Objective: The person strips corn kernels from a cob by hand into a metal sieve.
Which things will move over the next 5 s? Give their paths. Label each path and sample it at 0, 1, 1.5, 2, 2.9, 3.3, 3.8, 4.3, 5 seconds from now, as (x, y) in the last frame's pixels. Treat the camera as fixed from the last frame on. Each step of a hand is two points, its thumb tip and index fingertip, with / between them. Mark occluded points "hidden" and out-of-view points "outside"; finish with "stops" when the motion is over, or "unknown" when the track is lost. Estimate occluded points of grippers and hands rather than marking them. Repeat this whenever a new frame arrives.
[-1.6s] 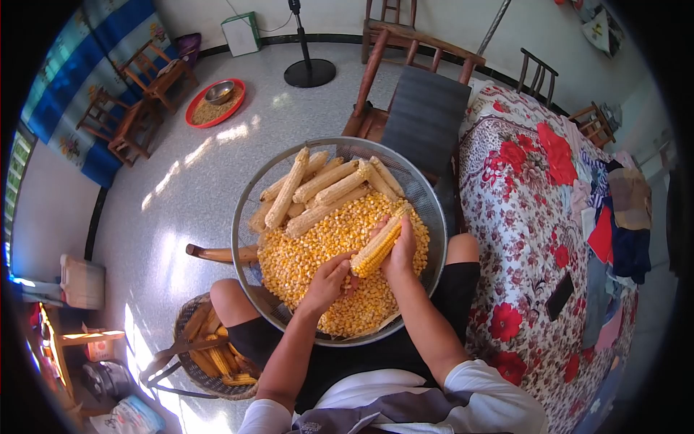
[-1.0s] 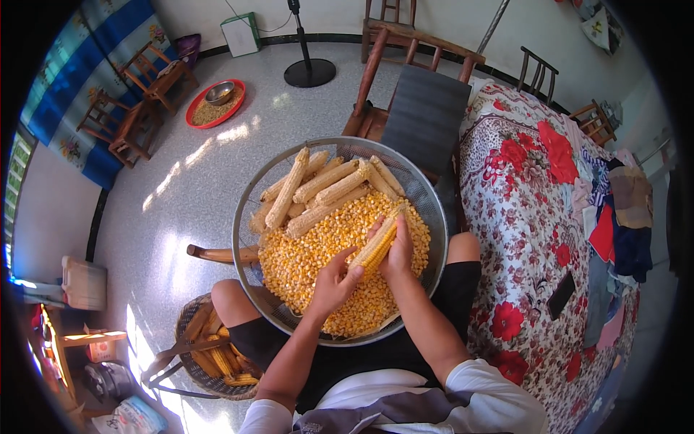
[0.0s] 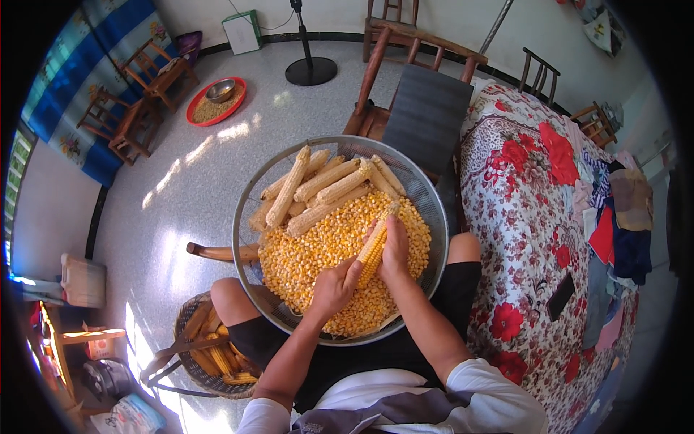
partly shelled yellow corn cob: (373, 250) (368, 249) (364, 251) (360, 254) (348, 260) (349, 261) (340, 267) stops
left hand: (360, 264)/(358, 259) (363, 266)/(355, 273) (354, 260)/(354, 268) (346, 257)/(346, 265) (342, 254)/(340, 245) (342, 254)/(344, 251) (336, 249)/(329, 245) (324, 249)/(327, 242) (319, 243)/(325, 258)
right hand: (393, 216)/(384, 217) (380, 220)/(372, 223) (378, 222)/(365, 228) (374, 226)/(360, 229) (360, 235)/(348, 232) (358, 239)/(348, 229) (350, 247)/(338, 231) (351, 243)/(339, 230) outside

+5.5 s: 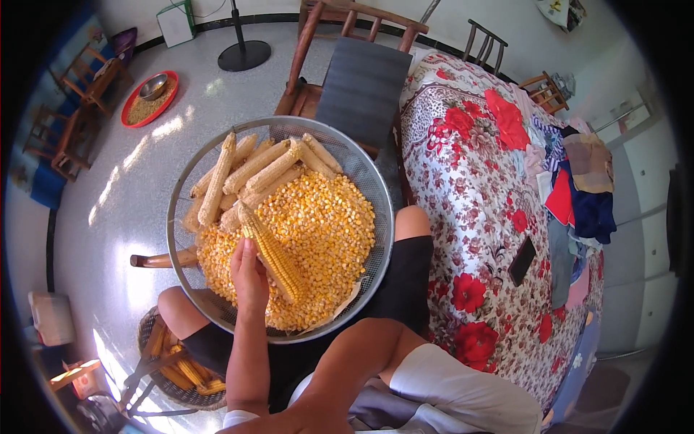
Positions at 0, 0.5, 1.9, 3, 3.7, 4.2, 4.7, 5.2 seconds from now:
partly shelled yellow corn cob: (272, 255) (270, 251) (259, 252) (266, 245) (265, 240) (267, 235) (270, 234) (274, 229)
left hand: (245, 240)/(256, 246) (242, 239)/(254, 235) (232, 247)/(264, 239) (240, 237)/(261, 234) (248, 242)/(266, 244) (256, 240)/(271, 242) (253, 242)/(269, 239) (271, 244)/(268, 227)

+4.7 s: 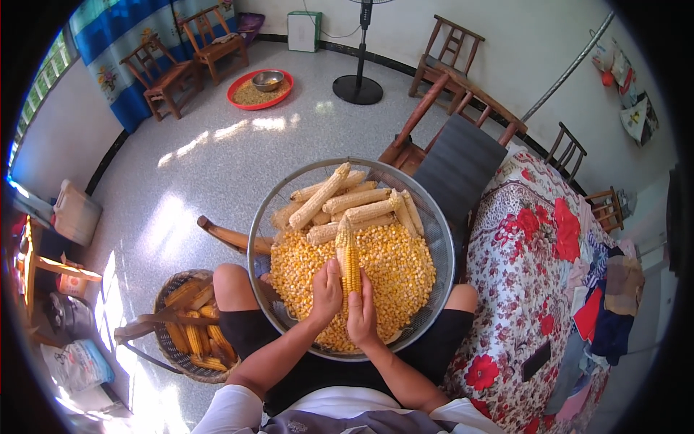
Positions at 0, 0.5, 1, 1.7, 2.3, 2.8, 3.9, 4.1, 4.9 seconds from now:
partly shelled yellow corn cob: (349, 261) (354, 259) (363, 259) (368, 256) (361, 246) (362, 257) (370, 251) stops
left hand: (332, 262)/(344, 265) (347, 270)/(348, 255) (349, 272)/(348, 254) (357, 277)/(355, 257) (354, 272)/(353, 253) (344, 268)/(349, 261) (364, 284)/(356, 259) (353, 277)/(352, 262) (346, 269)/(352, 260)
right hand: (353, 293)/(361, 271) (361, 291)/(364, 270) (372, 288)/(367, 268) (374, 287)/(374, 267) (365, 275)/(368, 256) (372, 276)/(367, 259) (379, 273)/(370, 258) unknown

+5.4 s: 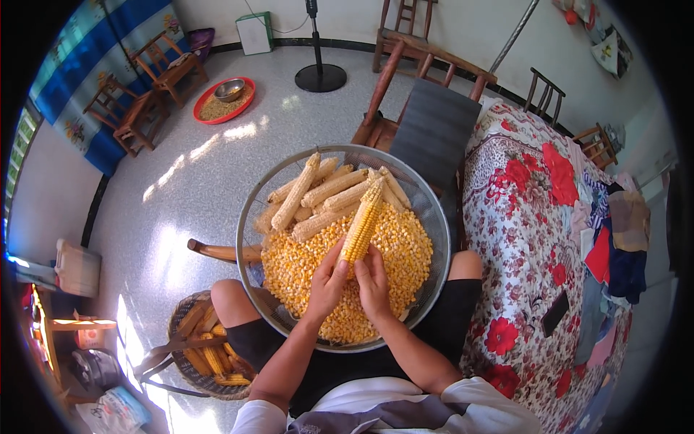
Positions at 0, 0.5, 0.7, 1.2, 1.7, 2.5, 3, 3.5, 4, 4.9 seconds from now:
partly shelled yellow corn cob: (362, 224) (371, 237) (367, 242) (373, 251) (368, 250) stops
left hand: (346, 262)/(341, 240) (359, 267)/(359, 252) (360, 268)/(359, 262) (368, 277)/(358, 270) (362, 272)/(357, 270) (362, 271)/(357, 269) (364, 270)/(355, 267) (366, 272)/(354, 267) (359, 269)/(355, 267) (349, 263)/(350, 261)
right hand: (362, 259)/(365, 240) (385, 220)/(363, 220) (383, 226)/(361, 226) (379, 230)/(371, 229) (370, 237)/(367, 225) (360, 246)/(363, 224) (364, 258)/(366, 233) (373, 244)/(368, 234) (372, 242)/(366, 234) (368, 245)/(365, 237)

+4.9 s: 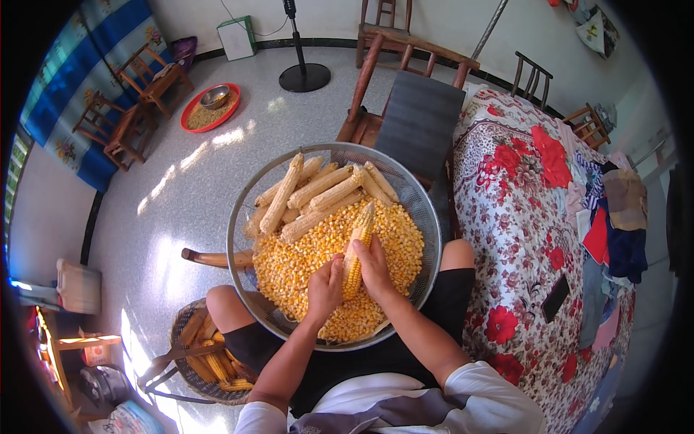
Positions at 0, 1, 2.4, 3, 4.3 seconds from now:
partly shelled yellow corn cob: (357, 251) (368, 248) stops
left hand: (340, 261)/(341, 258) (342, 263)/(351, 265) (357, 273)/(356, 279) (355, 267)/(356, 275) (359, 275)/(357, 279)
right hand: (357, 242)/(354, 234) (375, 233)/(366, 237) (380, 229)/(372, 233) (374, 232)/(369, 233) (373, 230)/(367, 231)

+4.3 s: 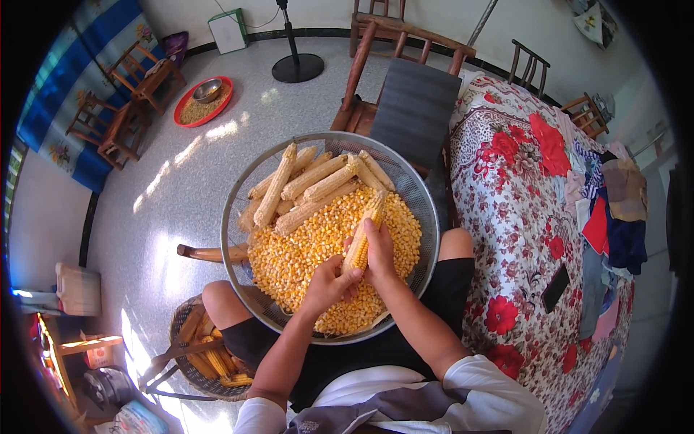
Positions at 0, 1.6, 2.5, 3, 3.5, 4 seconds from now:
partly shelled yellow corn cob: (365, 233) (369, 234) (361, 235) (360, 237) (353, 238) (347, 241)
left hand: (356, 266)/(354, 270) (359, 270)/(355, 255) (353, 262)/(344, 260) (342, 258)/(339, 265) (348, 260)/(343, 258) (337, 255)/(340, 253)
right hand: (369, 220)/(363, 221) (378, 217)/(367, 221) (372, 224)/(361, 226) (369, 225)/(359, 224) (359, 230)/(349, 229) (359, 233)/(343, 231)

